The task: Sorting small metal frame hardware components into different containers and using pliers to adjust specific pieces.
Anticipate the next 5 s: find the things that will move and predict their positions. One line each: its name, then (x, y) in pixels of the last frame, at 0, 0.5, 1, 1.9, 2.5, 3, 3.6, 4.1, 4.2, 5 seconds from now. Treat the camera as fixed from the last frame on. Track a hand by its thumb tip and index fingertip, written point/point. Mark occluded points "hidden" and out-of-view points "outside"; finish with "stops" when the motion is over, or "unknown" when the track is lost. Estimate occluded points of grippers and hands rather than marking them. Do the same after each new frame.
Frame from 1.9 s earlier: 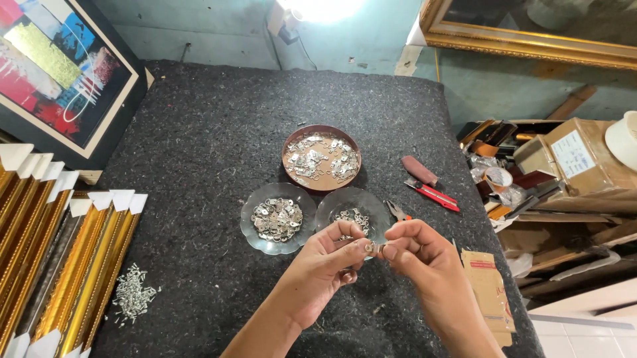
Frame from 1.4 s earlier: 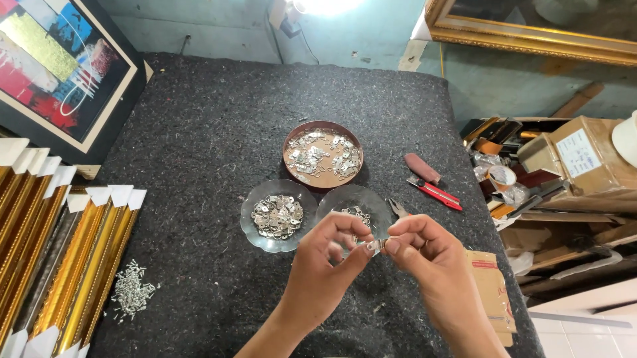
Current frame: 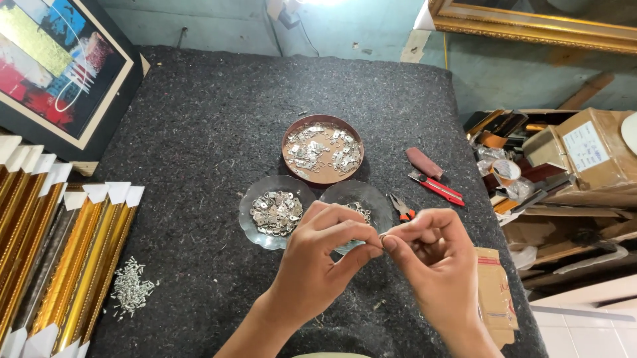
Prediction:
small metal hanger plate: (381, 242) (385, 237) (391, 234) (391, 231) (388, 229) (383, 227) (386, 229) (386, 231) (387, 229) (316, 250)
small metal hanger ring: (384, 242) (387, 237) (392, 234) (392, 231) (390, 229) (385, 227) (388, 229) (388, 230) (389, 227) hidden
left hand: (381, 246)/(377, 245) (391, 248)/(388, 238) (390, 241)/(392, 234) (387, 240)/(388, 243) (386, 238)/(381, 245) (377, 234)/(370, 240) (382, 238)/(377, 242) (384, 243)/(378, 239) (379, 243)/(381, 227) (313, 253)/(317, 259)
right hand: (387, 243)/(412, 230) (393, 242)/(410, 224) (393, 246)/(418, 230) (394, 241)/(420, 221) (395, 235)/(409, 217) (388, 232)/(400, 203) (397, 236)/(414, 220) (399, 237)/(434, 243) (395, 234)/(432, 242) (403, 243)/(407, 224)

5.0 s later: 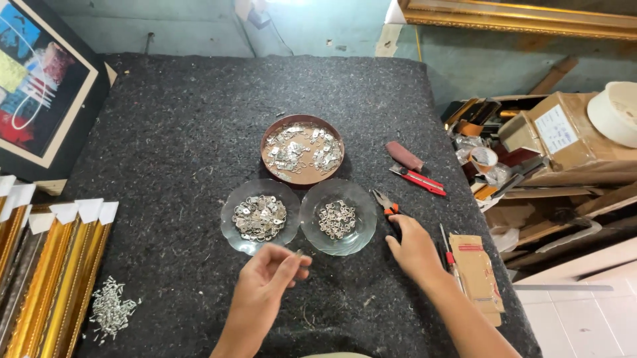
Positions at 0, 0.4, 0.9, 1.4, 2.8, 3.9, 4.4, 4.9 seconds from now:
orange and black pliers: (391, 211) (392, 202) (381, 224) (361, 270) (370, 277) (413, 196) (423, 196) (412, 192)
small metal hanger plate: (300, 255) (289, 255) (290, 236) (310, 226) (322, 233) (314, 244) (342, 238) (345, 219)
left hand: (296, 258)/(301, 263) (285, 259)/(290, 253) (282, 239)/(287, 231) (302, 222)/(306, 217) (316, 227)/(321, 227) (312, 245)/(312, 251) (340, 234)/(338, 242) (343, 221)/(341, 214)
right hand: (389, 238)/(391, 219) (393, 210)/(397, 219) (387, 231)/(368, 223) (365, 279)/(337, 278) (367, 274)/(377, 314) (410, 203)/(409, 210) (422, 200)/(423, 212) (409, 196)/(412, 211)

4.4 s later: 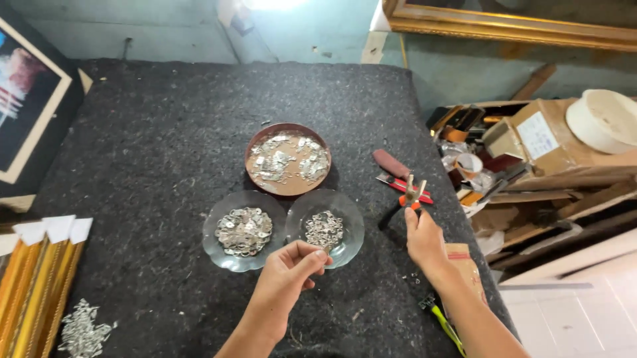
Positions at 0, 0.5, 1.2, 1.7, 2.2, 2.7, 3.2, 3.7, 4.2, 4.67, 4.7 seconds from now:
orange and black pliers: (410, 204) (399, 201) (382, 198) stops
small metal hanger plate: (327, 255) (331, 231) hidden hidden hidden hidden hidden hidden hidden hidden hidden
small metal hanger plate: hidden hidden hidden hidden hidden hidden hidden hidden (285, 143) (306, 202) (307, 204)
small metal hanger ring: hidden hidden hidden hidden hidden (305, 154) (306, 160) (301, 164) (315, 159) (316, 205) (316, 206)
left hand: (325, 250)/(323, 258) (329, 235)/(327, 226) (247, 253)/(258, 250) (270, 192)/(278, 192) (267, 171)/(273, 172) (263, 140)/(260, 142) (281, 144)/(279, 149) (268, 133)/(271, 140) (288, 144)/(288, 146) (304, 205)/(301, 204) (305, 208)/(299, 207)
right hand: (409, 209)/(410, 221) (396, 206)/(399, 220) (374, 198)/(391, 205) (310, 169)/(304, 161) (303, 169)/(299, 167) (306, 155)/(302, 145) (309, 162)/(305, 162) (304, 166)/(301, 166) (317, 160)/(317, 163) (323, 211)/(325, 211) (322, 215)/(324, 215)

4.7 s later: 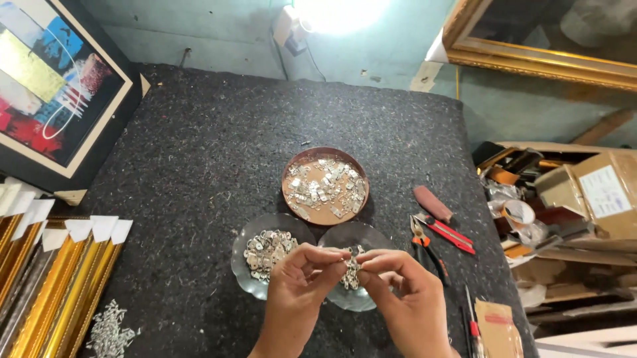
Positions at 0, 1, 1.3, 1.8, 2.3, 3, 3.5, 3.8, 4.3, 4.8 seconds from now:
small metal hanger plate: (348, 260) outside outside outside outside outside (388, 322) (383, 312) (388, 315) (381, 343)
small metal hanger ring: (357, 262) outside outside outside outside outside (392, 320) (386, 314) (390, 322) (383, 344)
left hand: (345, 264)/(340, 262) outside outside outside outside outside (373, 345)/(379, 342) (376, 347)/(380, 340) outside/(400, 311) (379, 333)/(372, 338)
right hand: (362, 273)/(364, 273) outside outside outside outside (393, 345)/(402, 341) (386, 323)/(383, 299) (389, 316)/(386, 306) (389, 313)/(388, 313) (384, 353)/(371, 341)

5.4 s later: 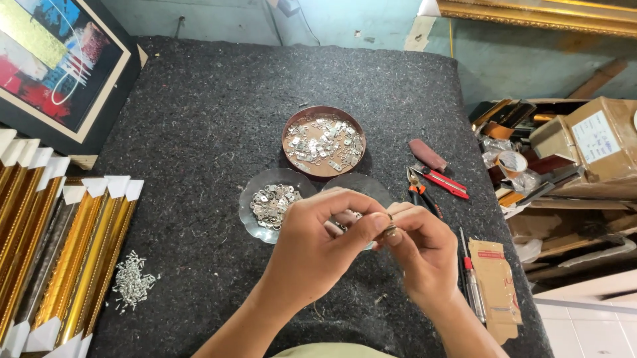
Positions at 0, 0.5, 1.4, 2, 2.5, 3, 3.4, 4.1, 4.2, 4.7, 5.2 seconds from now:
orange and black pliers: (417, 190) (417, 190) (417, 190) (417, 190) (417, 190) (417, 190) (417, 190) (420, 189) (421, 188) (383, 228) (370, 247)
small metal hanger plate: (388, 228) (390, 228) (388, 228) (387, 233) (382, 223) (379, 221) (357, 216) (324, 224) (320, 226) (323, 204) (329, 206)
small metal hanger ring: (390, 229) (391, 227) (389, 227) (389, 232) (384, 221) (381, 219) hidden hidden hidden hidden hidden
left hand: (387, 217)/(385, 226) (390, 241)/(388, 235) (386, 233)/(385, 239) (383, 230)/(382, 245) (372, 222)/(374, 231) (375, 233)/(376, 231) (355, 219)/(353, 226) (322, 229)/(324, 226) (317, 231)/(317, 230) (315, 206)/(318, 199) (325, 200)/(323, 201)
right hand: (391, 233)/(384, 236) (392, 241)/(392, 245) (390, 238)/(397, 256) (387, 243)/(393, 262) (389, 226)/(390, 244) (386, 221)/(390, 235) (405, 202)/(388, 203) (414, 214)/(427, 210) (416, 203)/(422, 212) (405, 239)/(375, 238) (388, 256)/(351, 256)

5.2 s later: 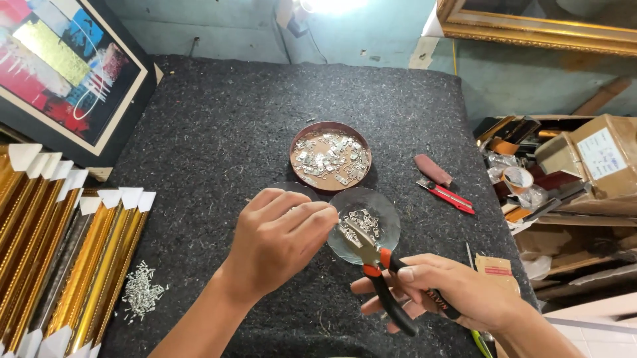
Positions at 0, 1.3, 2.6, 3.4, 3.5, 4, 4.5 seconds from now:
orange and black pliers: (378, 265) (384, 271) (416, 212) stops
left hand: (335, 217)/(333, 218) (338, 216)/(335, 226) (359, 233)/(366, 226) (249, 250)/(260, 250) (242, 249)/(255, 249) (260, 219)/(271, 222) (298, 195)/(305, 197)
right hand: (396, 273)/(359, 272) (392, 278)/(390, 310) (414, 234)/(422, 220) (407, 231)/(419, 218) (404, 230)/(418, 218) (407, 225)/(420, 210) (352, 164)/(351, 163)

